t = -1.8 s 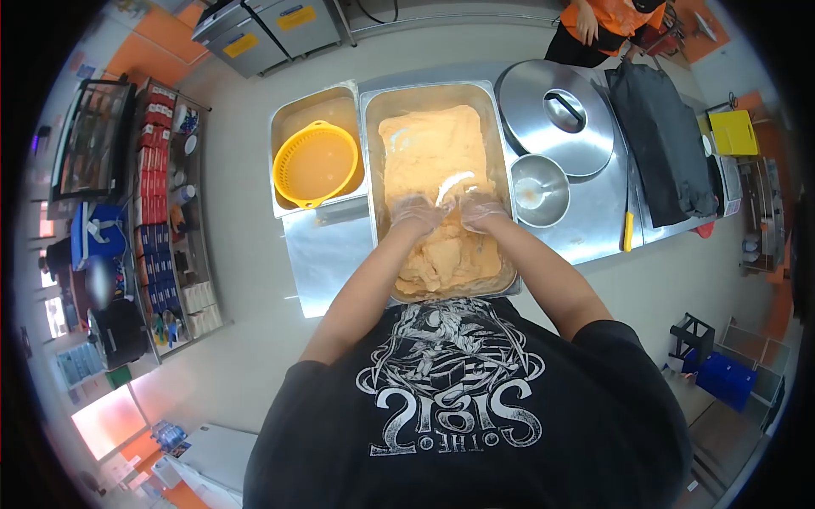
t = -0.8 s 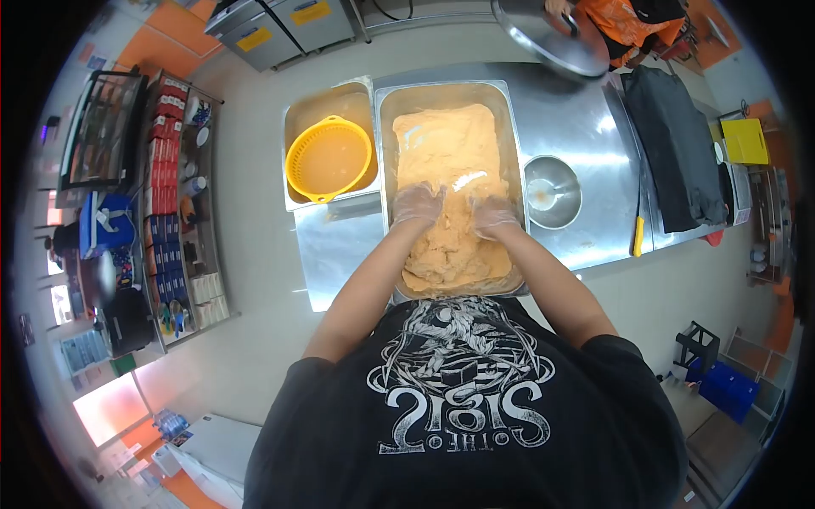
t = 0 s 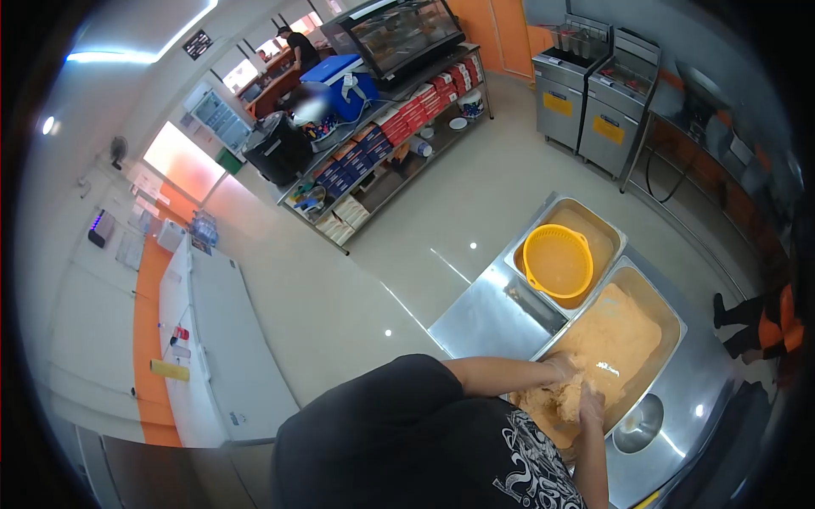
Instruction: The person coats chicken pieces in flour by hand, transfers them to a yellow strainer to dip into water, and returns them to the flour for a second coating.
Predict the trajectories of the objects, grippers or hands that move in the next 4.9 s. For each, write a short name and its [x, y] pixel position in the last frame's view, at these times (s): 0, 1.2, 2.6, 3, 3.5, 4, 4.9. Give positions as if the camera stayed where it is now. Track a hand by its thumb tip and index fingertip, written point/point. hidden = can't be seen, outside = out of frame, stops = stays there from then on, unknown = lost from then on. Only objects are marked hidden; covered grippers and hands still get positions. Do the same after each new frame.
flour-coated chicken pieces: [564, 397] [553, 407] [540, 399] [548, 411] [541, 405] [570, 388] [566, 397]
left hand: [575, 368]/[573, 360] [564, 387]/[551, 377] [600, 342]/[590, 332] [564, 380]/[550, 372] [569, 377]/[550, 370] [577, 375]/[575, 366] [595, 346]/[583, 337]
right hand: [589, 378]/[589, 383] [570, 403]/[565, 407] [561, 381]/[561, 380] [584, 392]/[590, 395] [563, 400]/[557, 395] [593, 379]/[589, 382] [591, 365]/[594, 365]

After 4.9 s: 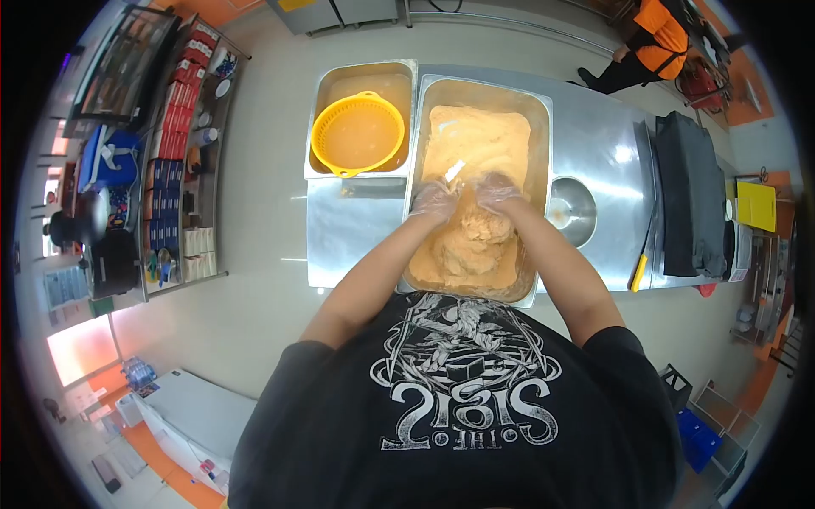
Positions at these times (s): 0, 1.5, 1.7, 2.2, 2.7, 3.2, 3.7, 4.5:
flour-coated chicken pieces: [475, 239] [458, 235] [457, 255] [467, 264] [458, 256] [464, 234] [451, 261] [451, 259]
left hand: [459, 178]/[442, 178] [460, 212]/[444, 203] [457, 177]/[441, 175] [462, 233]/[440, 229] [466, 232]/[458, 233] [451, 226]/[440, 207] [456, 189]/[446, 180] [453, 224]/[433, 231]
right hand: [472, 196]/[477, 192] [462, 211]/[454, 203] [470, 228]/[460, 222] [484, 252]/[483, 243] [457, 223]/[440, 231] [469, 204]/[475, 189] [457, 224]/[456, 224] [458, 230]/[455, 241]

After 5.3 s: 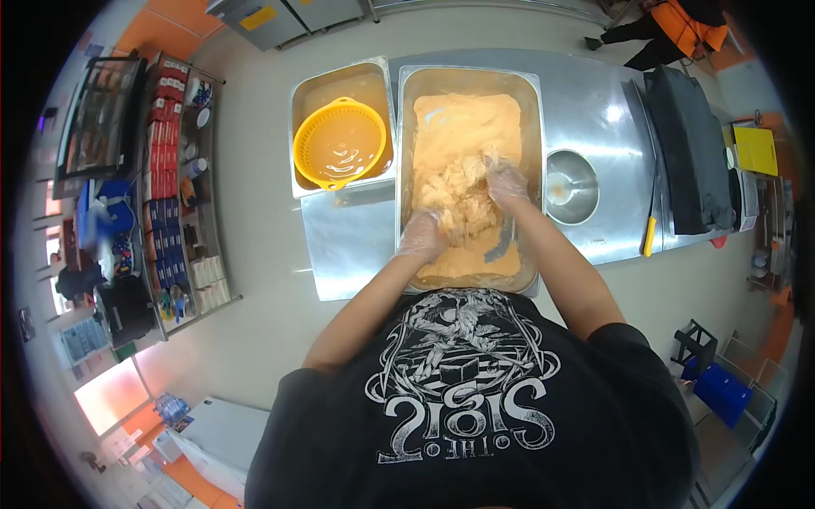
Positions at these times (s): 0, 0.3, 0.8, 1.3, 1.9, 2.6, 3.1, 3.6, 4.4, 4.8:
flour-coated chicken pieces: [460, 200] [456, 229] [461, 247] [458, 226] [458, 243] [461, 255] [464, 216] [448, 223] [461, 224] [464, 232]
left hand: [454, 218]/[441, 202] [459, 178]/[433, 167] [467, 210]/[450, 209] [446, 223]/[438, 210] [454, 171]/[434, 169] [458, 223]/[466, 233] [442, 221]/[435, 204] [453, 197]/[438, 192] [453, 214]/[445, 207] [448, 230]/[444, 224]
right hand: [496, 180]/[490, 160] [472, 205]/[463, 190] [476, 235]/[476, 228] [465, 207]/[473, 203] [459, 210]/[460, 206] [465, 239]/[458, 229] [491, 200]/[503, 196] [452, 203]/[456, 203] [470, 212]/[474, 196] [457, 164]/[455, 159]

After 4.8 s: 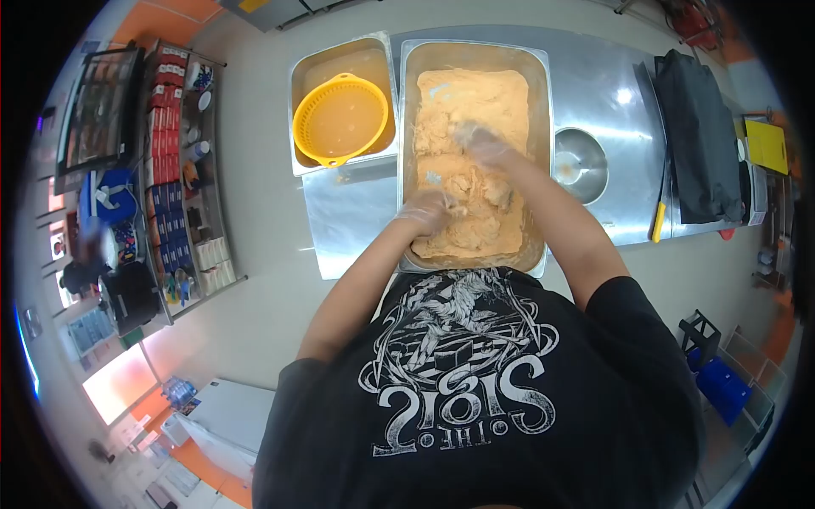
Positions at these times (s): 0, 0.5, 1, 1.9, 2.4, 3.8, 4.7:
flour-coated chicken pieces: [469, 210] [472, 224] [465, 230] [446, 178] [472, 223] [454, 216] [465, 216]
left hand: [452, 207]/[448, 202] [466, 191]/[437, 195] [463, 199]/[461, 207] [456, 166]/[440, 163] [472, 183]/[449, 179] [472, 162]/[452, 154] [464, 181]/[452, 195]
right hand: [462, 140]/[460, 135] [498, 182]/[503, 179] [472, 191]/[469, 194] [438, 166]/[432, 150] [496, 205]/[495, 192] [480, 197]/[476, 183] [470, 177]/[465, 191]

